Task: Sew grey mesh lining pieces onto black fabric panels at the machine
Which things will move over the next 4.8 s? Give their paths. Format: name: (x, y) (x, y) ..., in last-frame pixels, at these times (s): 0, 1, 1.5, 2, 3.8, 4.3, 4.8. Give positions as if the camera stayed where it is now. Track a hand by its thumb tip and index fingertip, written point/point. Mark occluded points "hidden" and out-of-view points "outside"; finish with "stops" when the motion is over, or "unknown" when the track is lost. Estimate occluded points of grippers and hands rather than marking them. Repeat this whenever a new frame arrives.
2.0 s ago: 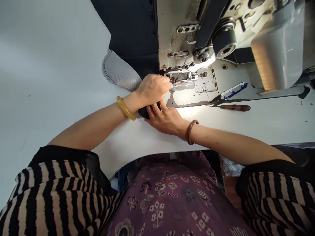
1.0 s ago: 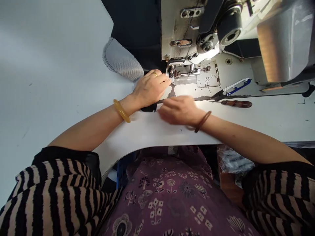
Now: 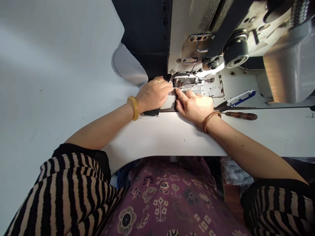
black fabric panel: (145, 28) (146, 28) (140, 15) (78, 125) hidden (106, 155) (109, 149)
grey mesh lining piece: (130, 67) (131, 68) (141, 90) hidden hidden hidden hidden
grey mesh lining piece: hidden hidden hidden hidden hidden (119, 128) (134, 84)
left hand: (165, 93)/(171, 93) (167, 94)/(170, 96) (148, 62)/(142, 49) (129, 127)/(129, 118) unknown
right hand: (178, 101)/(178, 90) (176, 104)/(174, 101) (163, 112)/(156, 107) (185, 122)/(178, 118) unknown

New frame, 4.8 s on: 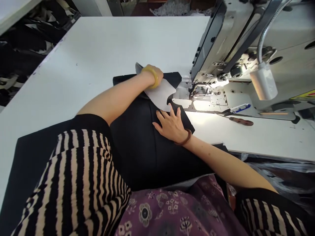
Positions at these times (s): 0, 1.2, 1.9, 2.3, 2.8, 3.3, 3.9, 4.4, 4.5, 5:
black fabric panel: (130, 138) (140, 146) (139, 153) (141, 157) (142, 155) (139, 149) (138, 143) (141, 141) (142, 140) (144, 141)
grey mesh lining piece: (158, 90) (164, 101) (160, 113) (161, 112) (161, 111) (159, 107) (165, 93) stops
left hand: (161, 81)/(159, 81) (174, 102)/(176, 96) (174, 112)/(176, 107) (174, 112)/(177, 106) (175, 109)/(175, 103) (175, 101)/(174, 100) (161, 116)/(175, 107) (176, 108)/(178, 107) (177, 108)/(180, 106) (178, 107)/(182, 106)
right hand: (154, 122)/(157, 111) (183, 114)/(178, 116) (172, 96)/(173, 97) (172, 94)/(173, 95) (183, 124)/(176, 123) (176, 127)/(172, 129) (175, 127)/(167, 126) (174, 126)/(169, 128) stops

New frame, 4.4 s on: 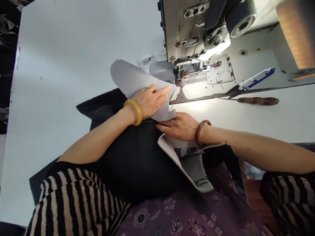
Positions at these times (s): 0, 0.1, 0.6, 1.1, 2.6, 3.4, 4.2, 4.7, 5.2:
black fabric panel: (125, 154) (126, 153) (129, 153) (148, 158) (151, 155) (142, 154) (145, 150) (145, 145) (139, 138)
grey mesh lining piece: (143, 87) (141, 87) (141, 85) (143, 88) (148, 88) (152, 84) (153, 80) (151, 76) (151, 67)
left hand: (161, 102)/(166, 97) (163, 101)/(168, 96) (164, 100)/(171, 95) (173, 95)/(177, 90) (177, 93)/(180, 88) (166, 104)/(176, 97) (168, 98)/(180, 94) (164, 92)/(175, 93) (168, 85)/(173, 86)
right hand: (164, 125)/(160, 127) (163, 125)/(160, 127) (164, 124)/(162, 127) (184, 120)/(178, 121) (189, 117)/(183, 119) (181, 118)/(177, 117) (188, 112)/(184, 112) (188, 108)/(182, 108) unknown

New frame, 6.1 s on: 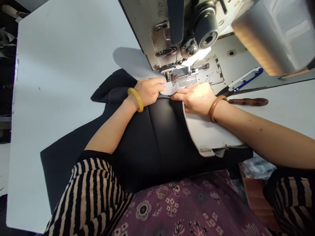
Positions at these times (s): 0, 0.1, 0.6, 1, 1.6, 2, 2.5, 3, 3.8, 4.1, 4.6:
black fabric panel: (133, 138) (132, 135) (121, 127) (120, 121) (113, 104) (109, 122) (103, 115) (102, 114) (102, 116) (102, 116) (106, 107)
grey mesh lining piece: (142, 68) (141, 63) (141, 65) (142, 66) (143, 53) (145, 57) (145, 48) (144, 47) (145, 50) (143, 48) (149, 68)
left hand: (158, 88)/(166, 90) (157, 85)/(165, 87) (164, 87)/(169, 89) (165, 90)/(170, 92) (165, 86)/(171, 88) (154, 111)/(147, 92) (171, 97)/(167, 87) (164, 86)/(165, 86) (169, 89)/(170, 91) (168, 87)/(169, 90) (165, 93)/(167, 91)
right hand: (180, 101)/(173, 99) (179, 99)/(172, 96) (180, 103)/(170, 99) (180, 102)/(170, 99) (176, 99)/(167, 94) (173, 93)/(167, 88) (171, 84)/(166, 84) (171, 88)/(168, 83) (168, 102)/(174, 91) (173, 100)/(174, 91) (177, 98)/(174, 98)

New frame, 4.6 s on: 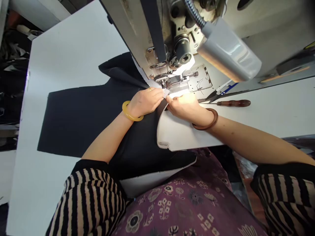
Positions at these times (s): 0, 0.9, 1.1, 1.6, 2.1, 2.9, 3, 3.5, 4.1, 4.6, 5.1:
black fabric panel: (108, 111) (111, 114) (112, 115) (112, 112) (114, 113) (115, 115) (114, 115) (114, 115) (112, 116) (111, 114) (109, 113)
grey mesh lining piece: (147, 77) (143, 69) (145, 73) (155, 84) (154, 84) (150, 79) (150, 79) (146, 75) (145, 73) (143, 67) (143, 61)
right hand: (172, 102)/(170, 102) (174, 100)/(172, 99) (174, 100)/(171, 99) (172, 99)/(171, 99) (173, 98)/(172, 100) (173, 98)/(173, 100) (173, 98)/(173, 100) (172, 98)/(171, 97) (174, 98)/(172, 98) (173, 98)/(172, 96) (173, 93)/(172, 88)

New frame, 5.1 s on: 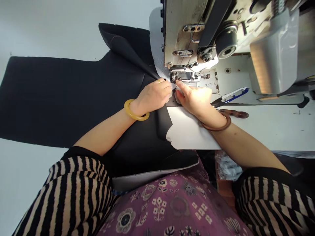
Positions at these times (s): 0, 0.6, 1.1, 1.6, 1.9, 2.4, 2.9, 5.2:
black fabric panel: (103, 95) (104, 91) (104, 87) (103, 82) (102, 82) (105, 80) (103, 83) outside
grey mesh lining piece: (157, 46) (158, 45) (159, 39) (159, 37) (159, 36) (161, 37) (159, 35) hidden
left hand: (168, 92)/(168, 97) (169, 89)/(168, 95) (169, 85)/(166, 90) (170, 81)/(165, 88) (171, 81)/(165, 87) (170, 80)/(166, 87) (167, 81)/(167, 86) (141, 181)/(140, 128)
right hand: (179, 90)/(178, 85) (177, 93)/(177, 89) (176, 93)/(177, 85) (175, 94)/(175, 86) (175, 94)/(176, 86) (176, 93)/(177, 86) (176, 96)/(176, 92) (150, 189)/(151, 180)

